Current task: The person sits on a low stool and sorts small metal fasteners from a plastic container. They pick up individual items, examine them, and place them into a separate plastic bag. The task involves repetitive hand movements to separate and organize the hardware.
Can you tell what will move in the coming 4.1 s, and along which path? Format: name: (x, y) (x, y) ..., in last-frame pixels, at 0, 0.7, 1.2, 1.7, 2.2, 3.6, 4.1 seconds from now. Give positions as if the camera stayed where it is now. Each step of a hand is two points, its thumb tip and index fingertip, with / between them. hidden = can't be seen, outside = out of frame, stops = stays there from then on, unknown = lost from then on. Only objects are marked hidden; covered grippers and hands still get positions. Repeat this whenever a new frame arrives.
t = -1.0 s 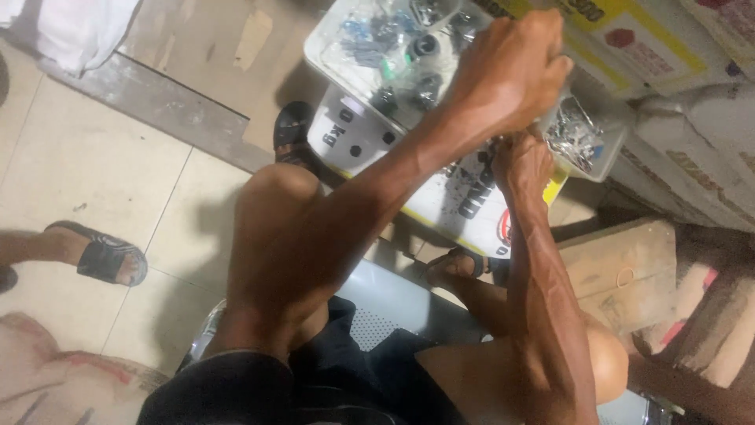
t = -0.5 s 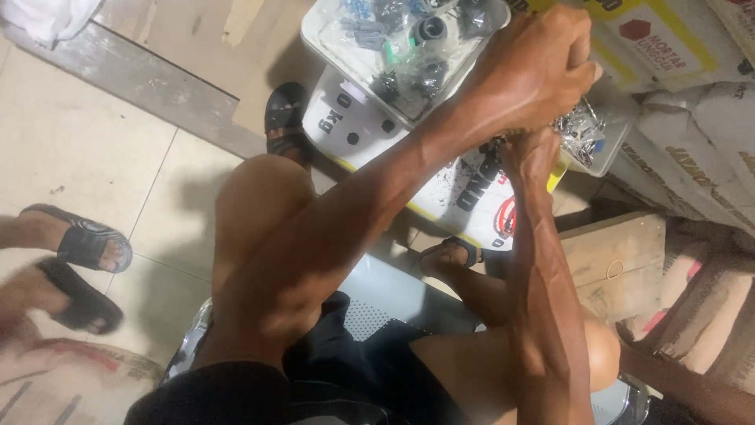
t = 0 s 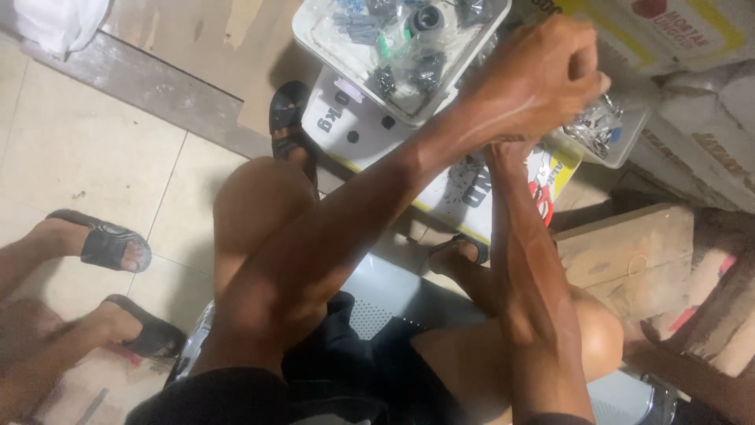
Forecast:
small metal screw: hidden (622, 89) (643, 92) (605, 101) (597, 96) hidden hidden
left hand: (598, 79)/(581, 86) (578, 109)/(576, 118) (596, 101)/(602, 120) (561, 89)/(567, 116) (578, 105)/(576, 77) (508, 130)/(508, 120) (554, 98)/(556, 114)
right hand: (520, 138)/(521, 137) (623, 91)/(636, 74) (661, 99)/(654, 76) (632, 104)/(623, 104) (596, 120)/(607, 119) (542, 119)/(540, 116) (593, 94)/(575, 114)

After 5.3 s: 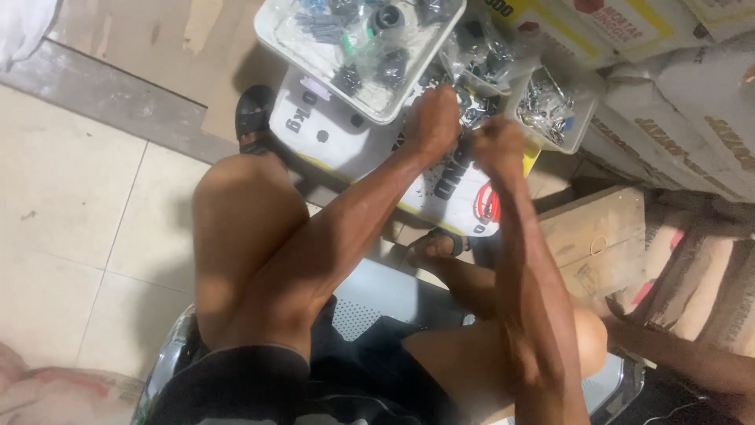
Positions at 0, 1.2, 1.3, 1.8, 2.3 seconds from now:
small metal screw: hidden (553, 79) (563, 79) (538, 102) (541, 80)
left hand: (447, 114)/(445, 109) (567, 62)/(550, 67) (581, 63)/(561, 71) (535, 101)/(528, 102) (530, 105)/(538, 98)
right hand: (471, 136)/(472, 130) (550, 86)/(551, 86) (558, 85)/(563, 95) (532, 97)/(538, 102) (540, 75)/(541, 94)

